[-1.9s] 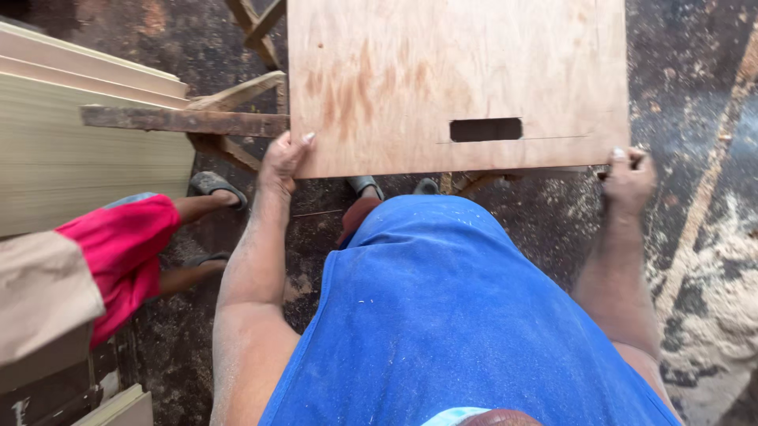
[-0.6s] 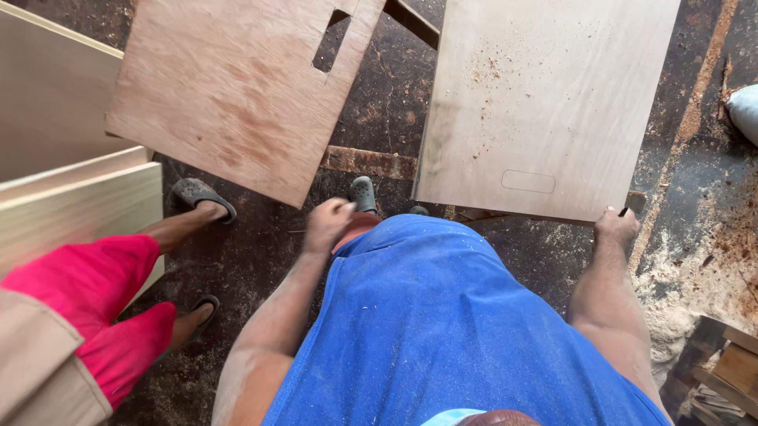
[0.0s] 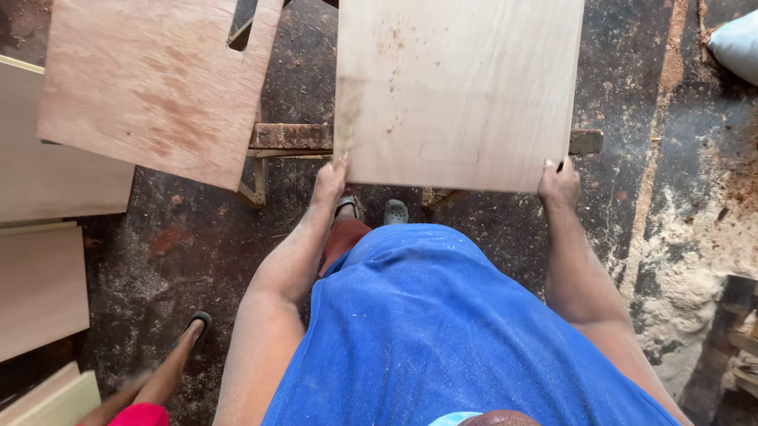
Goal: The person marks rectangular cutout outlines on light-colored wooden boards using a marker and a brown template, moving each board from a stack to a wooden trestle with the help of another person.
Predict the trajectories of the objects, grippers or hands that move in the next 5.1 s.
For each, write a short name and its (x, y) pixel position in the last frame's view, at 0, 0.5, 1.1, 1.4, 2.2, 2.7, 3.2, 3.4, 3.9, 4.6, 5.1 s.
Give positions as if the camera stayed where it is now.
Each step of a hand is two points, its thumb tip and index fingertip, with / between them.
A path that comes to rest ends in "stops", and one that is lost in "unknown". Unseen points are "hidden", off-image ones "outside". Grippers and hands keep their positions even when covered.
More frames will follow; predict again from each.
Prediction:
brown plywood template with slot: (160, 69) (160, 69) (160, 69) (160, 69) (160, 69) (160, 69) (160, 69) (160, 69) (113, 122) (288, 176) (358, 117)
light wooden board with traced outline: (456, 80) (443, 119) (315, 177) (168, 291) (29, 337) (3, 218) outside outside outside outside hidden
black and silver marker pen: (560, 167) (551, 189) (487, 135) (293, 161) (100, 218) outside (344, 242) (341, 235) (389, 264) (423, 257) (472, 211)
left hand: (345, 155)/(344, 170) (339, 194)/(336, 185) (227, 307)/(221, 283) (148, 416)/(155, 396) (76, 415)/(97, 405) (36, 288)/(49, 282) (44, 236)/(73, 231) (168, 166)/(188, 164) (173, 142)/(178, 136) (236, 159)/(246, 133) (271, 133)/(239, 111)
right hand: (550, 163)/(557, 165) (545, 181)/(541, 189) (465, 134)/(465, 142) (275, 169)/(287, 174) (106, 219)/(112, 220) (23, 125)/(27, 131) (330, 250)/(337, 252) (331, 238)/(335, 239) (378, 262)/(379, 259) (413, 255)/(413, 252) (466, 212)/(467, 206)

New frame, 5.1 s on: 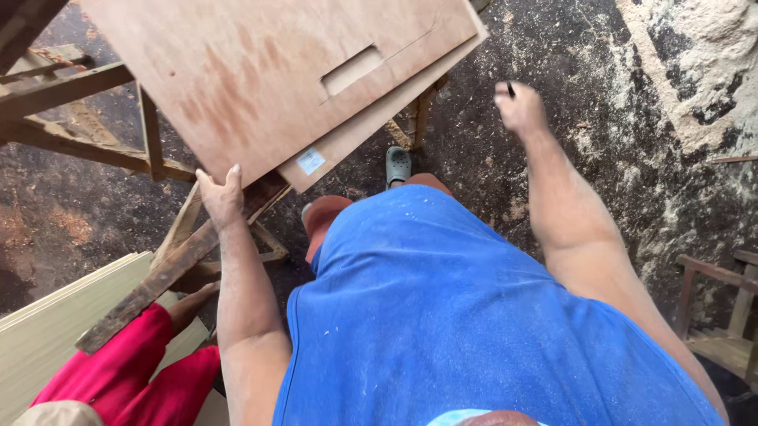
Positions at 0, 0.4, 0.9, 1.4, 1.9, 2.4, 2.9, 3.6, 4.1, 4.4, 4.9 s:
brown plywood template with slot: (278, 59) (290, 63) (302, 80) (347, 88) (303, 97) (307, 98) (318, 95) (294, 99) (290, 99) (292, 98) (297, 97)
black and silver marker pen: (510, 91) (487, 30) (483, 31) (484, 25) (493, 41) (486, 41) (483, 36) (330, 124) (360, 94) (352, 98) (310, 104)
left hand: (236, 166)/(192, 167) (247, 172)/(205, 171) (280, 184)/(231, 159) (286, 176)/(235, 159) (288, 187)/(249, 155) (287, 186)/(249, 156) (287, 187)/(246, 156) (288, 109)/(276, 85) (288, 106)/(279, 82) stops
right hand: (503, 98)/(500, 90) (495, 31)/(481, 7) (481, 32)/(483, 26) (487, 29)/(495, 30) (491, 43)/(484, 39) (482, 41)/(493, 46) (487, 41)/(493, 39) (325, 134)/(318, 127) (351, 98)/(350, 94) (347, 95)/(365, 101) (299, 102)/(308, 112)

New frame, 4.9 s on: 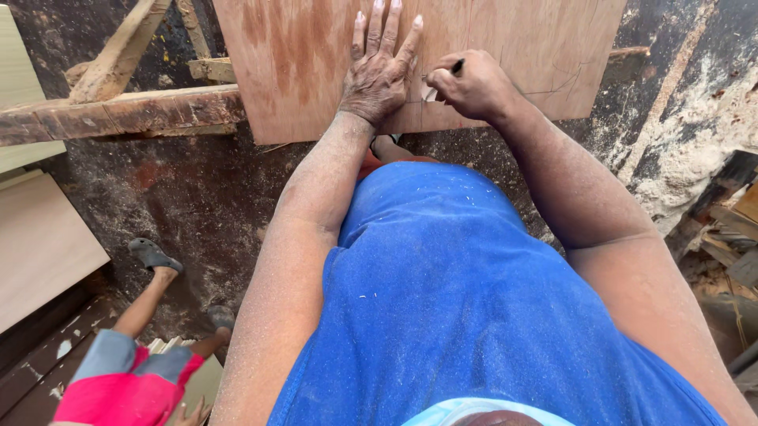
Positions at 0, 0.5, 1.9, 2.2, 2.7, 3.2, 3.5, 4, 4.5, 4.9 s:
brown plywood template with slot: (420, 50) (436, 77) (499, 311) outside outside outside outside outside stops
black and silver marker pen: (445, 78) (466, 103) (676, 149) (622, 136) (285, 168) (225, 187) (229, 176) (380, 229) (465, 259) (482, 294)
left hand: (409, 56)/(417, 18) (407, 58)/(412, 16) (212, 192)/(206, 157) (2, 200)/outside (311, 407)/(313, 387) outside/(289, 407) (284, 405)/(277, 379) (277, 284)/(267, 255) (353, 283)/(355, 250) outside
right hand: (437, 70)/(433, 82) (467, 92)/(453, 98) (647, 149)/(627, 116) (590, 137)/(568, 118) (263, 155)/(265, 159) (193, 171)/(197, 185) (202, 155)/(203, 169) (396, 189)/(401, 188) (455, 256)/(451, 267) (478, 292)/(468, 289)

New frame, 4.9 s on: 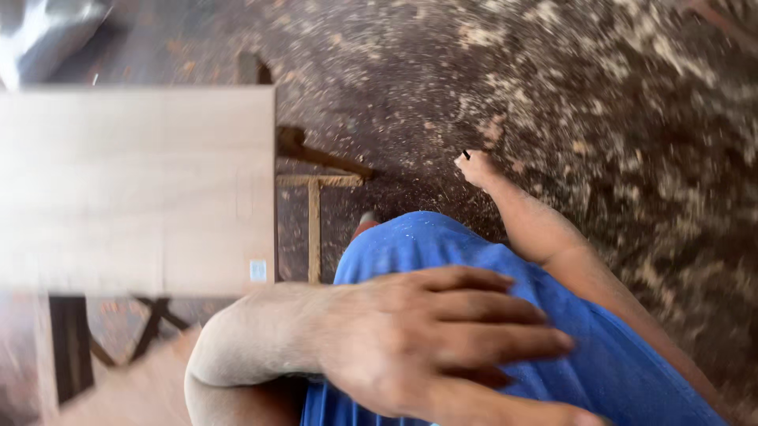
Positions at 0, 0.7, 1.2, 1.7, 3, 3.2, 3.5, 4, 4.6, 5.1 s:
black and silver marker pen: (465, 155) (568, 158) (652, 161) hidden outside outside outside outside outside outside
left hand: (480, 399)/(529, 389) (434, 149)/(426, 148) (463, 90)/(448, 76) (542, 16)/outside (534, 46)/(512, 43) (505, 56)/(482, 60) (499, 101)/(476, 111) (551, 148)/(530, 164) (512, 99)/(492, 113) (477, 41)/(455, 53)
right hand: (458, 163)/(464, 170) (589, 239)/(585, 256) (636, 159)/(632, 170) (645, 158)/(630, 171) outside outside outside outside outside outside

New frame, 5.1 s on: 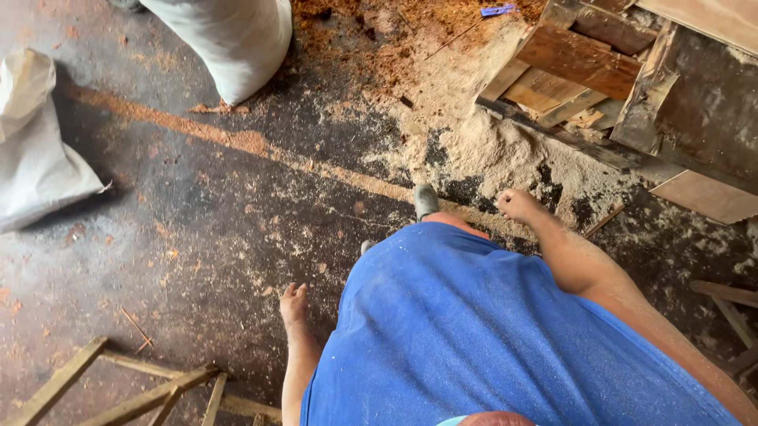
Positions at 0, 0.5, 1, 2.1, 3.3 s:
black and silver marker pen: (506, 199) (486, 174) (484, 166) (493, 169) (484, 173)
left hand: (306, 277)/(294, 275) (334, 289)/(320, 289) (311, 243)/(301, 242) (330, 215)/(320, 209) (426, 162)/(431, 141)
right hand: (498, 203)/(499, 205) (478, 181)/(481, 185) (476, 172)/(477, 175) (485, 173)/(486, 173) (475, 178)/(476, 180)

